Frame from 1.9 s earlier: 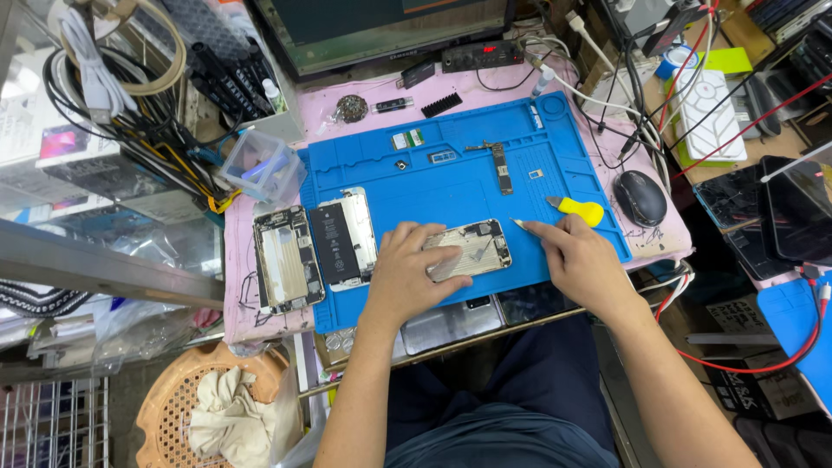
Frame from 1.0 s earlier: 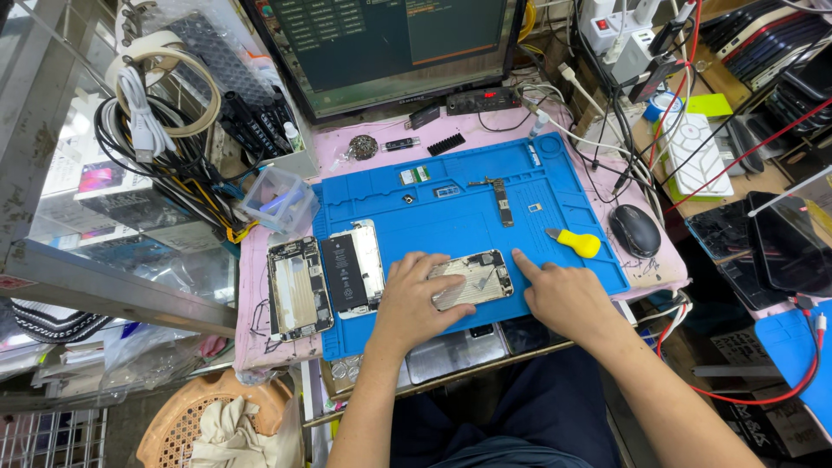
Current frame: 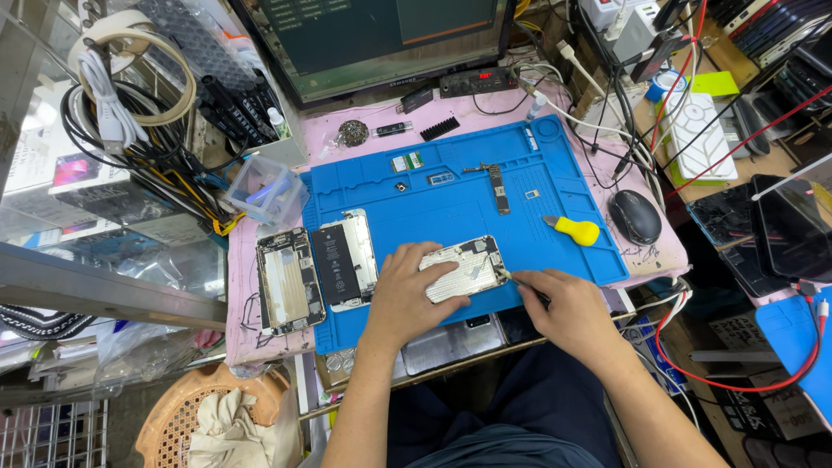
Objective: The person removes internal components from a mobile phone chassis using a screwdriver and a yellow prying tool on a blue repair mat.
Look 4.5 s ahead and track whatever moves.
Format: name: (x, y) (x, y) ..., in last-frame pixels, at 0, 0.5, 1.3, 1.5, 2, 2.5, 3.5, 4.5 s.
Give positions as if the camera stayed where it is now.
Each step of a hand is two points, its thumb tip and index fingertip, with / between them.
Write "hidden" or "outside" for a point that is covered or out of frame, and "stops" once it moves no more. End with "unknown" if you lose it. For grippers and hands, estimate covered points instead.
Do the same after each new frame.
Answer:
thin metal screwdriver with red cap: (536, 292) hidden hidden hidden hidden (535, 243) (540, 274) (523, 250)
right hand: (521, 289)/(516, 275) (517, 290)/(510, 271) (518, 294)/(502, 257) (515, 289)/(501, 257) (540, 252)/(525, 221) (551, 260)/(530, 233) (526, 279)/(524, 271) (502, 259)/(496, 237)

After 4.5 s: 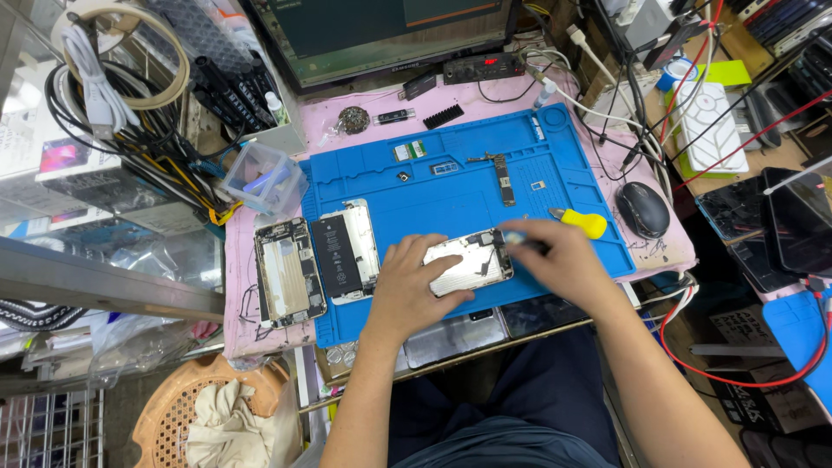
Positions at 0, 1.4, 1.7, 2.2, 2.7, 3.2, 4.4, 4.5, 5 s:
thin metal screwdriver with red cap: (533, 243) (503, 243) (503, 246) (535, 200) (482, 174) (548, 216) (493, 239) (493, 239) (532, 193)
small silver antenna flex piece: hidden hidden (479, 252) (499, 203) (464, 179) stops
black phone loudspeaker module: (481, 238) (481, 238) (481, 238) (481, 238) (481, 238) (481, 238) (490, 246) (490, 244) (507, 206)
right hand: (511, 252)/(505, 229) (497, 251)/(495, 241) (497, 252)/(501, 245) (520, 208)/(524, 201) (476, 180)/(482, 176) (540, 228)/(537, 220) (493, 262)/(489, 237) (493, 259)/(491, 236) (516, 199)/(519, 199)

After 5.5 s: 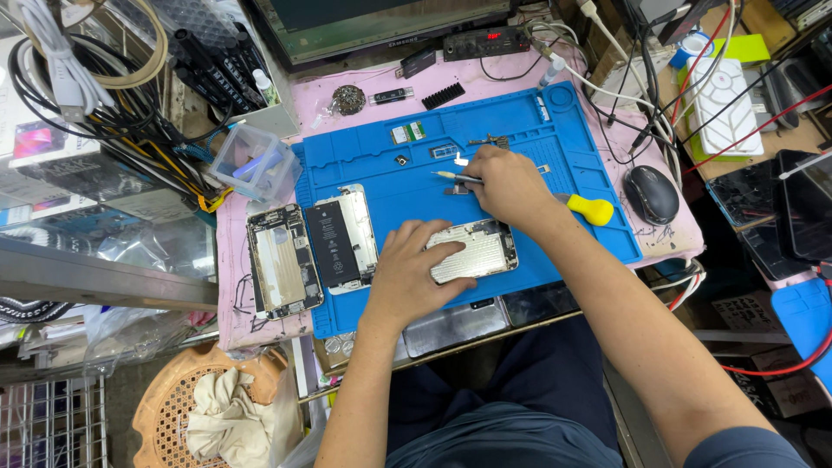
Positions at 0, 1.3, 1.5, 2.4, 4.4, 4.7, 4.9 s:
thin metal screwdriver with red cap: (471, 179) (547, 261) (547, 260) (569, 231) (579, 257) stops
green squeeze bottle with red nozzle: hidden hidden hidden hidden hidden outside (627, 210)
left hand: (473, 287)/(460, 249) (483, 235)/(478, 232) (484, 233)/(479, 232) (486, 235)/(480, 235) (483, 238)/(479, 237) stops
right hand: (475, 183)/(468, 179) (520, 264)/(508, 247) (521, 263)/(509, 246) (548, 238)/(542, 210) outside (758, 227)/outside (606, 229)/(639, 182)

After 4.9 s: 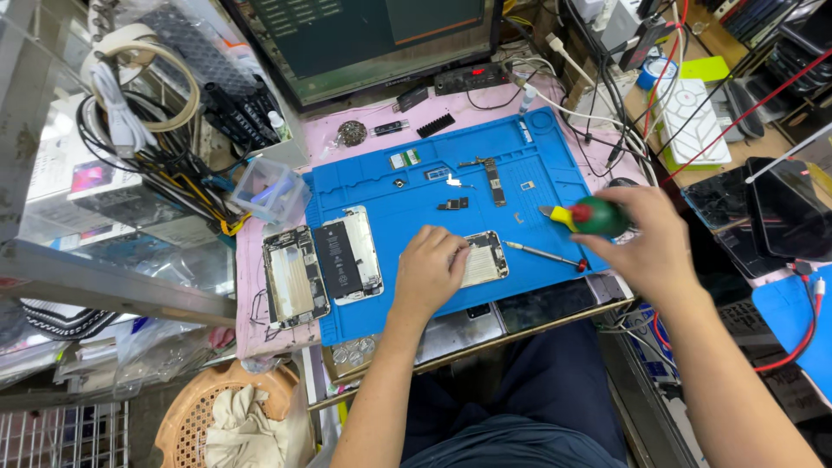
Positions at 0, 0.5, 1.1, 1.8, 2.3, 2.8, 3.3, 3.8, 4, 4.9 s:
green squeeze bottle with red nozzle: (598, 217) (530, 261) (505, 252) (527, 254) (521, 282) (520, 286) (517, 285) (516, 285) (518, 284) (508, 296)
left hand: (467, 251)/(462, 250) (461, 247)/(460, 245) (459, 245)/(457, 245) (460, 250)/(457, 248) (466, 246)/(462, 247) (466, 245)/(461, 246) (458, 253)/(464, 244) (444, 242)/(456, 230) (451, 248)/(456, 238) (462, 253)/(458, 247)
right hand: (582, 235)/(605, 191) (521, 280)/(524, 237) (506, 273)/(496, 236) (513, 272)/(520, 234) (522, 277)/(520, 259) (518, 277)/(516, 264) (515, 277)/(514, 265) (515, 275)/(513, 265) (514, 275)/(513, 264) (502, 297)/(503, 272)

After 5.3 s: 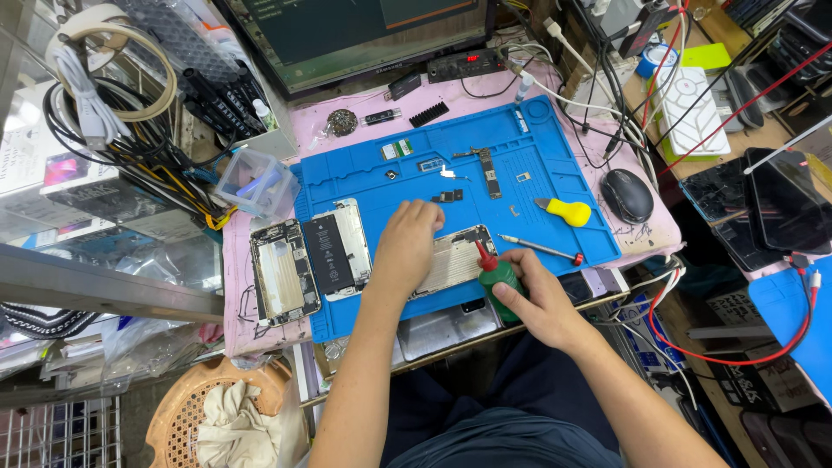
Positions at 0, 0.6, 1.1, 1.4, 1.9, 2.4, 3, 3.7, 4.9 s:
green squeeze bottle with red nozzle: (502, 287) (507, 282) (530, 255) (507, 250) (510, 248) (504, 236) (532, 249) (533, 266) (505, 267)
left hand: (437, 224)/(439, 221) (445, 231)/(446, 222) (448, 239)/(447, 239) stops
right hand: (496, 286)/(497, 262) (505, 279)/(500, 259) (515, 272)/(522, 231) (502, 270)/(497, 231) (506, 267)/(502, 227) (500, 254)/(495, 217) (517, 265)/(527, 226) (520, 283)/(523, 242) (494, 284)/(501, 242)

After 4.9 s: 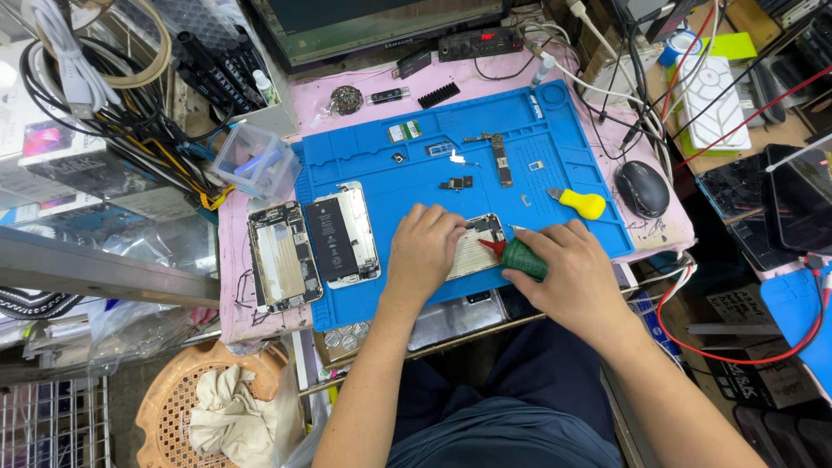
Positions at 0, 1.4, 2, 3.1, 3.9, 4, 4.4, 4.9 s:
green squeeze bottle with red nozzle: (523, 259) (560, 137) (544, 134) stops
left hand: (463, 232)/(461, 228) (462, 230)/(460, 228) (437, 226)/(447, 209) (465, 286)/(440, 231) stops
right hand: (509, 276)/(519, 233) (556, 150)/(573, 110) (485, 229)/(480, 211) (470, 235)/(462, 233) (469, 234)/(467, 235) (469, 232)/(467, 234) (470, 230)/(466, 230) (502, 216)/(497, 209)

